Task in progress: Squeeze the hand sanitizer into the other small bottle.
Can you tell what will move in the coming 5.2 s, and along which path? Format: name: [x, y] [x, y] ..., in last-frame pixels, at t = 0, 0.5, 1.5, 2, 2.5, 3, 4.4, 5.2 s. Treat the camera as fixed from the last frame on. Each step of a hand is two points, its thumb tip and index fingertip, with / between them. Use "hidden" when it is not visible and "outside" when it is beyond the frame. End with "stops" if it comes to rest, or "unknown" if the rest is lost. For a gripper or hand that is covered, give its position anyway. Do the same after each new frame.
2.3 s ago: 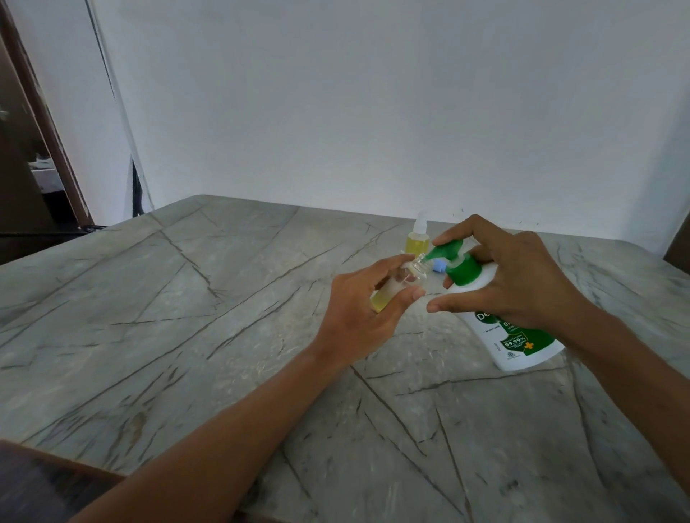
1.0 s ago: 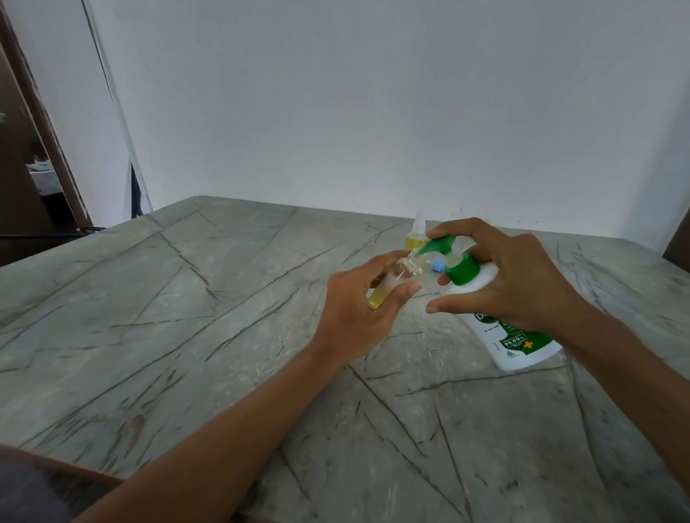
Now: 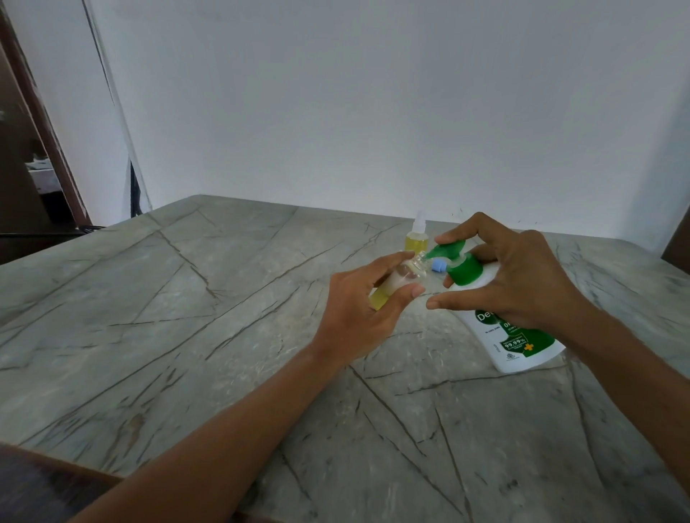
right hand: [431, 308]/[440, 245] [430, 311]/[438, 246] [431, 312]/[426, 227] [434, 314]/[434, 238] [430, 311]/[434, 241] [431, 311]/[438, 245] stops

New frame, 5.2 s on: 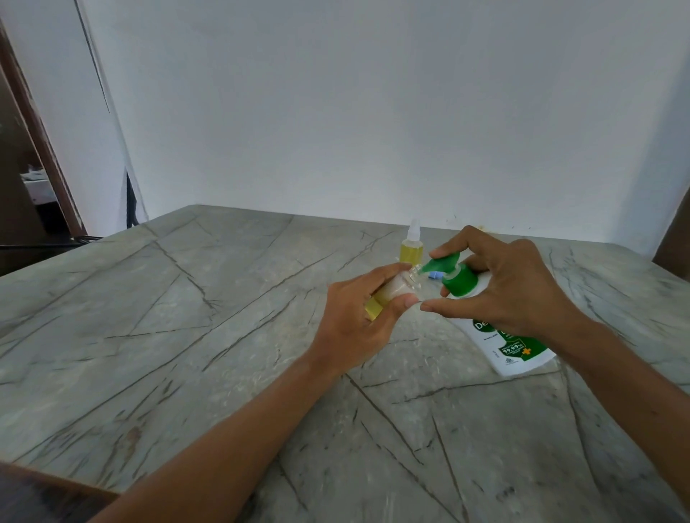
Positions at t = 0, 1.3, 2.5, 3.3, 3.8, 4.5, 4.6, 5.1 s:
right hand: [425, 311]/[431, 255] [430, 318]/[428, 244] [426, 319]/[425, 244] [425, 320]/[429, 249] [424, 317]/[424, 245] [427, 327]/[425, 244] [428, 329]/[424, 246] [425, 318]/[430, 250]

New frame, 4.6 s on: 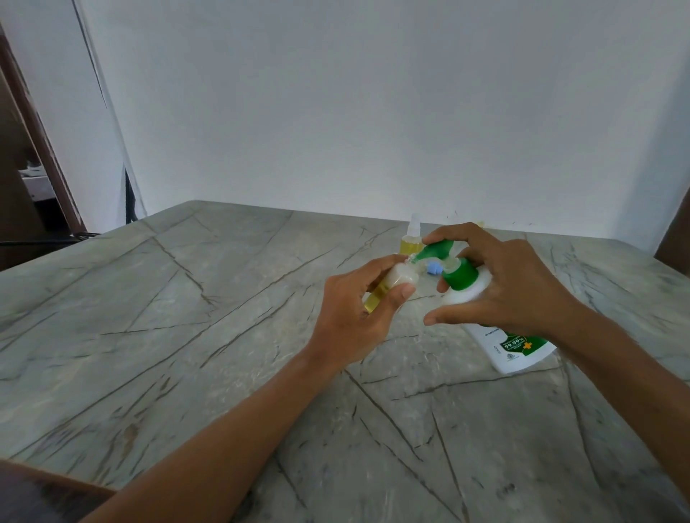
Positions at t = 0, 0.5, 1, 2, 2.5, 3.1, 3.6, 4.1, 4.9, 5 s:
right hand: [428, 325]/[424, 241] [425, 314]/[430, 246] [425, 311]/[432, 248] [424, 313]/[431, 241] [425, 321]/[429, 242] [427, 323]/[427, 242] [425, 317]/[430, 247] [423, 309]/[431, 248] [427, 316]/[427, 242] [427, 317]/[427, 241]

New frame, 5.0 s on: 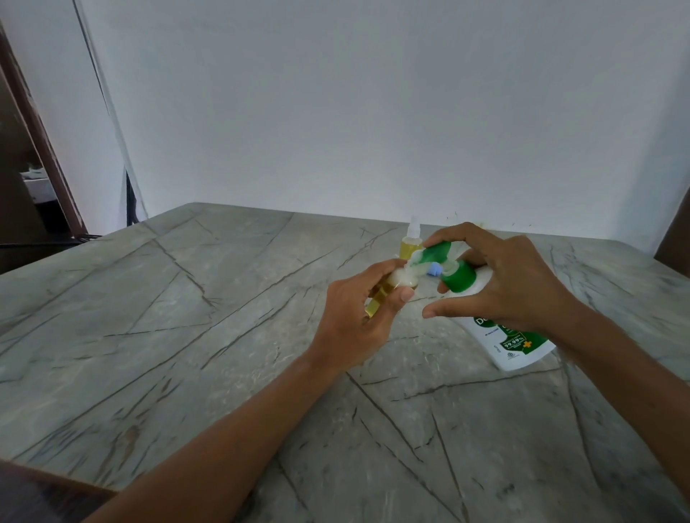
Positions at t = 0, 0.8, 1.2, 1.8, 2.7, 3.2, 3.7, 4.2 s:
right hand: [427, 318]/[426, 243] [426, 306]/[431, 246] [423, 309]/[426, 243] [425, 312]/[425, 244] [424, 299]/[432, 251] [425, 307]/[431, 247] [426, 309]/[431, 244] [423, 303]/[431, 243]

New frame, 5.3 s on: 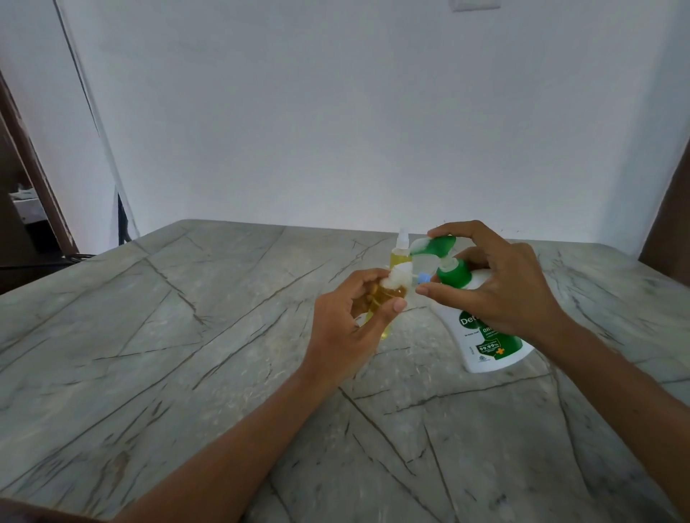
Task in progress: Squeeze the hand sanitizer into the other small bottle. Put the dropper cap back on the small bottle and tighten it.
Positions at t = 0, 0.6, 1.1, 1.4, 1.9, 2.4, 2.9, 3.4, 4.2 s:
white Dettol bottle with green pump: [478, 324] [485, 313] [469, 275] [477, 253] [481, 254] [455, 276] stops
small clear bottle with yellow liquid: [386, 301] [375, 292] [363, 288] [363, 290] [366, 291] [366, 294] [370, 295] [372, 296] [377, 298]
blue cap with dip tube: [424, 280] [424, 280] [424, 280] [424, 280] [424, 280] [424, 280] [420, 284] [451, 251] [404, 225]
left hand: [400, 298]/[387, 271] [388, 284]/[370, 263] [378, 283]/[362, 264] [376, 284]/[362, 266] [379, 286]/[361, 262] [383, 289]/[362, 264] [385, 290]/[365, 268] [388, 292]/[367, 269] [390, 297]/[371, 271]
right hand: [419, 288]/[433, 231] [449, 293]/[458, 227] [469, 281]/[496, 206] [473, 259]/[501, 203] [480, 263]/[520, 198] [412, 287]/[420, 260] [427, 285]/[431, 281] [441, 256]/[449, 242] [409, 237]/[402, 216]

